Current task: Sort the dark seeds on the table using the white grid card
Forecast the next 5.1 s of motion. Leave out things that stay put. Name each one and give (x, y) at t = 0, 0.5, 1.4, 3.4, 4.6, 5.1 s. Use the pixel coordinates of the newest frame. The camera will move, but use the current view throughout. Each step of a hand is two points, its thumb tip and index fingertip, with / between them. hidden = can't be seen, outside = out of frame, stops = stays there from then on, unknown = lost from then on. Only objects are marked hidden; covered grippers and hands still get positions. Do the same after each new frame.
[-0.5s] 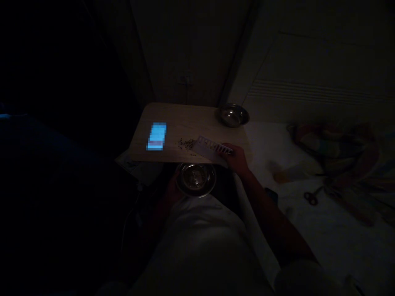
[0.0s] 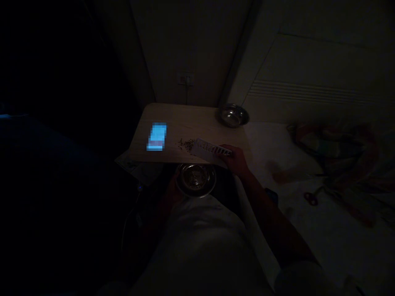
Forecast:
white grid card: (210, 152) (209, 152) (209, 152) (220, 151) (215, 150) (216, 151)
right hand: (217, 155)/(215, 151) (217, 155)/(214, 151) (216, 155)/(214, 151) (224, 153)/(224, 149) (220, 151)/(219, 148) (221, 154)/(220, 150)

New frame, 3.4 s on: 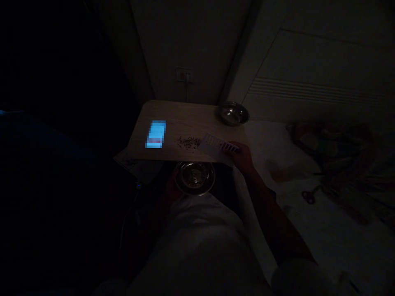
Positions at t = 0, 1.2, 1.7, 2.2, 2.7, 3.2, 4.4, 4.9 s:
right hand: (224, 151)/(224, 147) (220, 150)/(218, 146) (220, 152)/(219, 148) (220, 154)/(219, 150) (218, 155)/(216, 152) (219, 155)/(217, 152) (220, 155)/(219, 151) (223, 152)/(222, 148)

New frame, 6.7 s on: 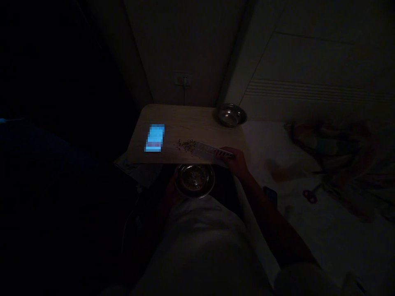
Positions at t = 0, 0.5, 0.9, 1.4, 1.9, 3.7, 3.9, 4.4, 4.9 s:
white grid card: (213, 154) (212, 158) (216, 151) (197, 152) (212, 147) (226, 155) (220, 153) (186, 148) (202, 147)
pile of dark seeds: (187, 146) (189, 146) (187, 146) (188, 144) (187, 145) (191, 146) (189, 146) (185, 143) (182, 140)
right hand: (219, 156)/(217, 154) (218, 161)/(216, 158) (222, 153)/(221, 150) (204, 157)/(202, 152) (218, 149)/(217, 145) (234, 158)/(233, 154) (227, 157)/(226, 153) (193, 148)/(193, 145) (208, 146)/(207, 142)

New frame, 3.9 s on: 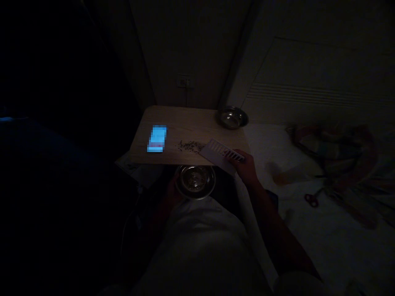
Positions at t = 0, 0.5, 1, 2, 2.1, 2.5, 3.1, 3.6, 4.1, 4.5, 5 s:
white grid card: (222, 155) (188, 149) (204, 149) (198, 126) (196, 126) (193, 142) (203, 150) (199, 135) (208, 156) (210, 160) (210, 154)
pile of dark seeds: (190, 147) (187, 144) (184, 141) (195, 143) (195, 143) (199, 145) (197, 148) (196, 150) (193, 148) stops
right hand: (228, 159)/(227, 155) (195, 150)/(194, 147) (209, 148)/(209, 144) (207, 126)/(204, 123) (203, 127)/(200, 124) (201, 140)/(197, 140) (209, 145)/(207, 147) (211, 136)/(209, 131) (216, 154)/(215, 150) (219, 157)/(219, 153) (218, 152)/(218, 148)

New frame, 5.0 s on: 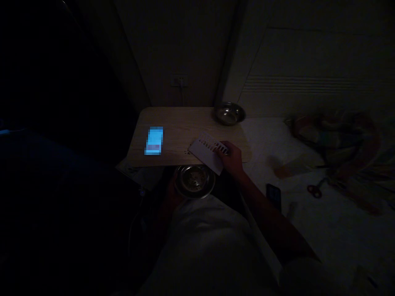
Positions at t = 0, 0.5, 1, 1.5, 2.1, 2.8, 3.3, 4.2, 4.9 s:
left hand: (178, 175)/(180, 171) (175, 173)/(179, 168) (170, 174)/(177, 169) stops
right hand: (216, 150)/(216, 146) (211, 150)/(210, 144) (210, 151)/(209, 146) (210, 153)/(208, 148) (212, 155)/(209, 150) (213, 160)/(210, 155) (212, 154)/(209, 149) (210, 151)/(207, 145) (218, 147)/(219, 143)

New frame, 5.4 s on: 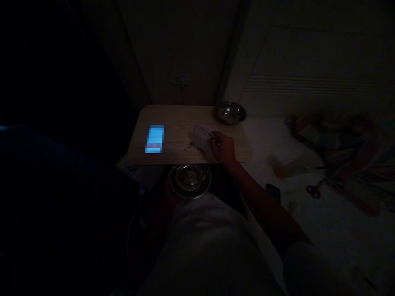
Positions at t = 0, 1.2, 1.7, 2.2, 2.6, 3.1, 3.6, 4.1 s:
white grid card: (204, 141) (196, 150) (200, 150) (203, 152) (198, 151) (198, 148) (195, 147) (194, 149)
pile of dark seeds: (193, 146) (198, 142) stops
right hand: (210, 140)/(209, 134) (204, 149)/(200, 143) (208, 151)/(204, 144) (212, 154)/(209, 148) (205, 152)/(202, 147) (205, 150)/(202, 144) (204, 150)/(200, 144) (202, 151)/(198, 146)

